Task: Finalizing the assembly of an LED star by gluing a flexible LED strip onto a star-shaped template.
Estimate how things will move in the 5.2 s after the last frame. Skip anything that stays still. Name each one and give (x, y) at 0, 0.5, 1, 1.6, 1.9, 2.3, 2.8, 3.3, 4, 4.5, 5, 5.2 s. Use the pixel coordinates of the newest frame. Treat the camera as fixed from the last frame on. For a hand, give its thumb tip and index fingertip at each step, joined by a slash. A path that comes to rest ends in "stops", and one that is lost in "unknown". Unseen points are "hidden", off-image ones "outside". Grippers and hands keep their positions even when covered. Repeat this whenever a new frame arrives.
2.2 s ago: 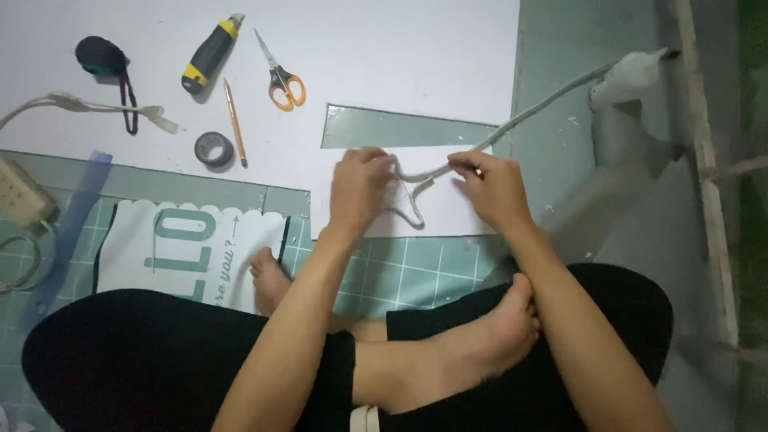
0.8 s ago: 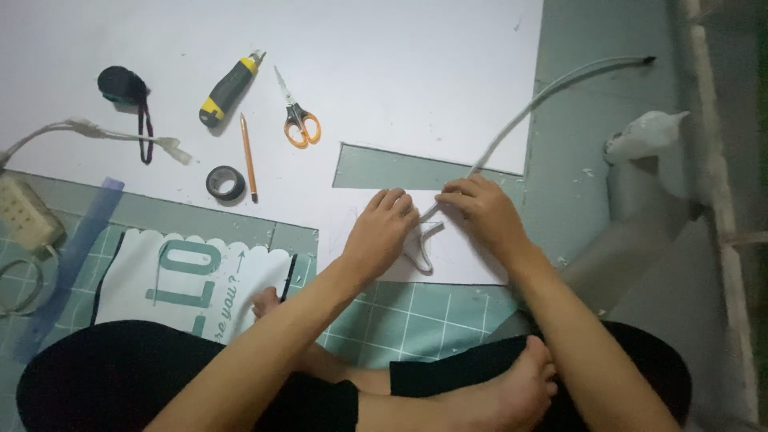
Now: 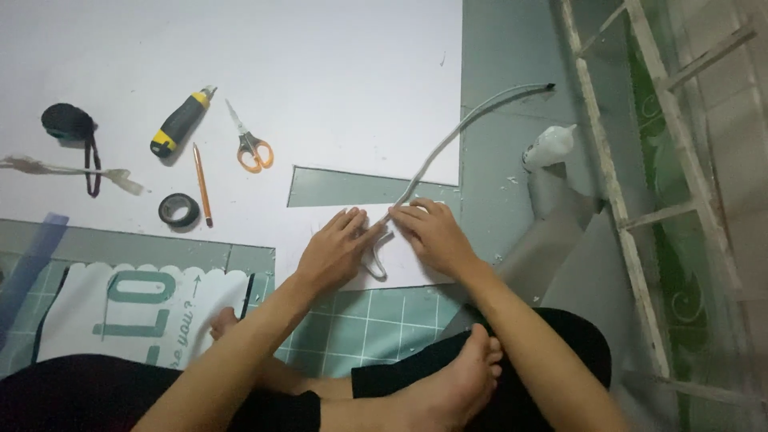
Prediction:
white glue bottle: (548, 148) (553, 142) (507, 155) (416, 219) (412, 222) (411, 222) (411, 221) (414, 222) (528, 190) stops
flexible white LED strip: (389, 218) (388, 214) (388, 218) (387, 225) (387, 231) (384, 232) (382, 231) (382, 232) (394, 227) (401, 229) (391, 235) (389, 235)
left hand: (369, 240)/(385, 221) (368, 239)/(380, 220) (358, 234)/(380, 226) (363, 235)/(377, 229) (366, 232)/(373, 233) (365, 234)/(369, 236) (365, 232)/(369, 231) (364, 234)/(369, 235) (365, 235)/(368, 232) (364, 242)/(375, 233) (369, 244)/(381, 232) (373, 247)/(384, 231)
right hand: (404, 230)/(390, 215) (523, 151)/(582, 140) (496, 166)/(525, 135) (423, 241)/(413, 201) (423, 243)/(404, 208) (422, 237)/(402, 207) (423, 234)/(398, 209) (425, 234)/(399, 211) (521, 201)/(550, 177) (494, 238)/(544, 207) (400, 241)/(391, 233) (400, 245)/(389, 237)

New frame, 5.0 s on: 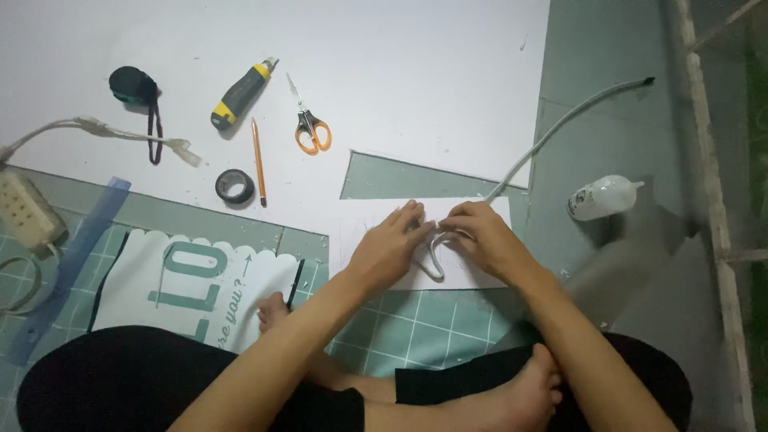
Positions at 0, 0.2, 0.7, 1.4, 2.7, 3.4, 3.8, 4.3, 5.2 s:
left hand: (419, 238)/(432, 228) (422, 242)/(435, 226) (424, 245)/(437, 220) (427, 232)/(431, 216) (432, 238)/(427, 232) (441, 231)/(438, 233) (439, 241)/(436, 229) (434, 226)/(434, 226) (430, 223)/(435, 226)
right hand: (451, 239)/(442, 230) (450, 243)/(439, 233) (450, 239)/(434, 234) (443, 240)/(437, 235) (468, 239)/(448, 224) (464, 240)/(444, 221) (464, 239)/(446, 222) (465, 241)/(445, 217) (465, 236)/(444, 214)

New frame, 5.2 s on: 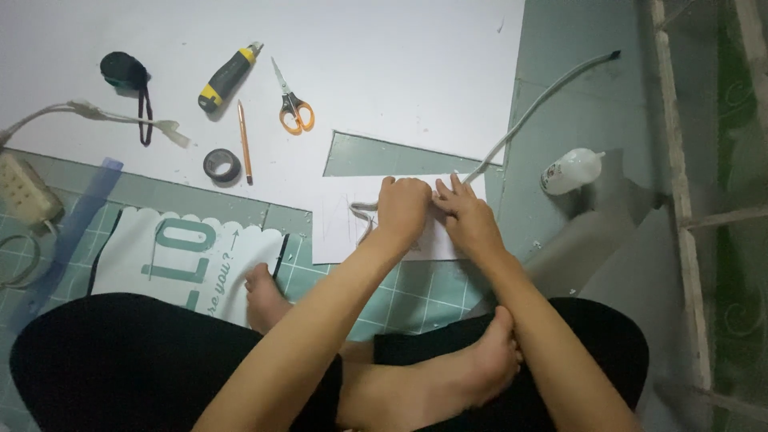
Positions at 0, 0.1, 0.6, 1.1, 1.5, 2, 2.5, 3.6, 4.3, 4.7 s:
flexible white LED strip: (434, 202) (433, 200) (437, 203) (435, 203) (434, 205) (420, 208) (418, 207) (427, 203) (436, 198) (443, 200)
left hand: (416, 202)/(421, 205) (416, 203)/(421, 206) (418, 204)/(420, 205) (419, 218)/(426, 202) (423, 222)/(429, 199) (414, 235)/(391, 188) (412, 234)/(390, 188) (405, 228)/(375, 185) (413, 227)/(382, 185) (428, 224)/(413, 185)
right hand: (450, 214)/(429, 192) (450, 213)/(429, 191) (445, 200)/(438, 184) (441, 211)/(425, 197) (443, 211)/(425, 197) (434, 219)/(412, 197) (431, 220)/(408, 197) (433, 200)/(430, 193) (462, 192)/(451, 181) (459, 193)/(448, 176)

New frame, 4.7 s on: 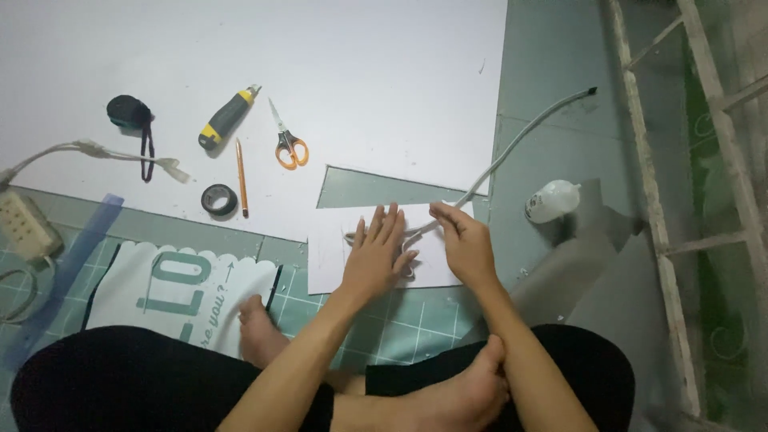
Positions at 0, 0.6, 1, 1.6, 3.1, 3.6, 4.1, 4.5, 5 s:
flexible white LED strip: (430, 227) (423, 226) (429, 227) (428, 223) (404, 235) (388, 240) stops
small white star template board: (400, 247) (400, 247) (400, 247) (400, 247) (387, 252) (372, 257) stops
left hand: (416, 250)/(402, 213) (404, 250)/(389, 210) (407, 261)/(381, 215) (431, 232)/(418, 200) (339, 245)/(348, 234) (346, 244)/(347, 241) stops
right hand: (443, 220)/(433, 204) (432, 226)/(435, 226) (445, 217)/(436, 216) (466, 213)/(462, 193) (404, 255)/(401, 238) (374, 270)/(372, 249) (373, 268)/(355, 242) (355, 277)/(364, 245) (361, 277)/(365, 251)

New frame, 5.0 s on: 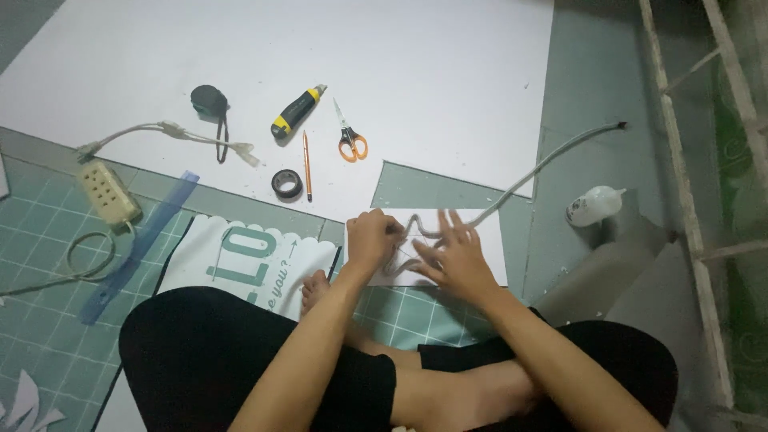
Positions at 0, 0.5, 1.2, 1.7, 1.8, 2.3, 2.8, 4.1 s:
left hand: (399, 235)/(400, 231) (397, 235)/(399, 230) (408, 259)/(412, 229) (440, 236)/(446, 209) (439, 238)/(447, 212) (435, 236)/(437, 212) (372, 226)/(374, 217) (430, 244)/(406, 204)
right hand: (412, 267)/(414, 244) (428, 245)/(434, 241) (468, 231)/(464, 229) (469, 226)/(463, 229) (471, 227)/(461, 225) (482, 218)/(476, 220) (478, 231)/(470, 223) (440, 234)/(440, 208)

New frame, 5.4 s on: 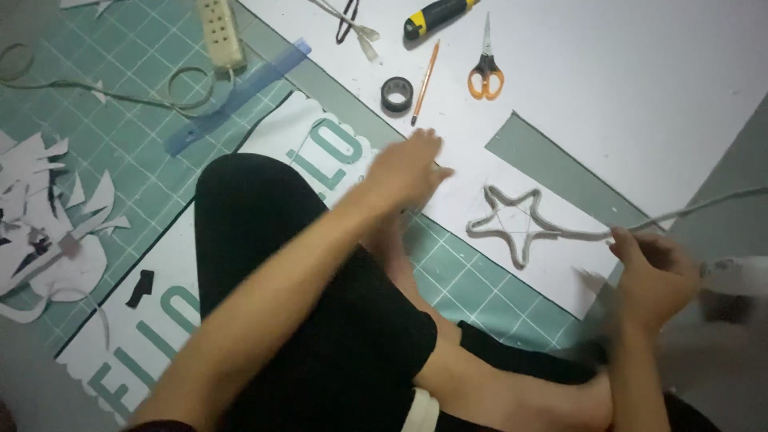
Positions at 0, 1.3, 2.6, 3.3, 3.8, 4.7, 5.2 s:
flexible white LED strip: (562, 233) (537, 232) (580, 234) (596, 241) (600, 241) (603, 242) (586, 239)
left hand: (448, 172)/(436, 144) (315, 114)/(317, 99) (521, 199)/(514, 198) (570, 257)/(577, 219) (578, 246)/(595, 207) (547, 215)/(547, 182) (506, 206)/(522, 188)
right hand: (623, 233)/(636, 236) (553, 236)/(551, 210) (603, 243)/(614, 238) (634, 235)/(635, 236) (638, 238)/(646, 230) (640, 250)/(673, 231) (632, 252)/(655, 232)

